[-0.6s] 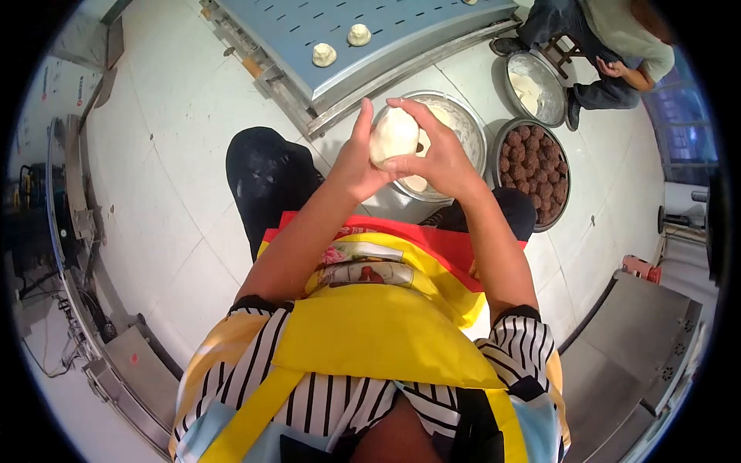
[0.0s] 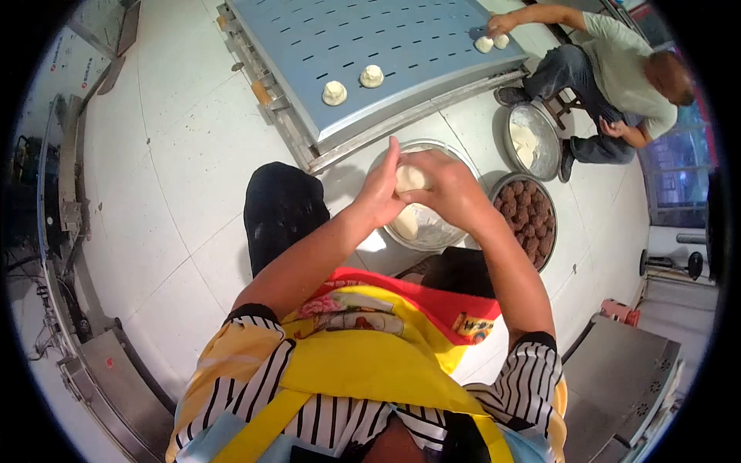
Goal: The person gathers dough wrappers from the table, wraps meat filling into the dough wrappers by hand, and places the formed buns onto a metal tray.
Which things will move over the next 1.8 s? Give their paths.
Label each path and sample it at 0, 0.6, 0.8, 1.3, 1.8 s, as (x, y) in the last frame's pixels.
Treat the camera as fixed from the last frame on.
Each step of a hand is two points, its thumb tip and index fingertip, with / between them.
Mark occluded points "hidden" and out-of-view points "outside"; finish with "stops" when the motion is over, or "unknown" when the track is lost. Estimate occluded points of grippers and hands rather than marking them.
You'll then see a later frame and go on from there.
white filled dough bun: (411, 181) (407, 64) (403, 63) stops
left hand: (391, 138)/(416, 151) (310, 82)/(331, 87) (316, 80)/(335, 90) (329, 79)/(343, 91) (334, 90)/(344, 95)
right hand: (409, 196)/(406, 158) (406, 68)/(406, 56) (403, 68)/(401, 56) (407, 71)/(397, 61) (396, 69)/(397, 57)

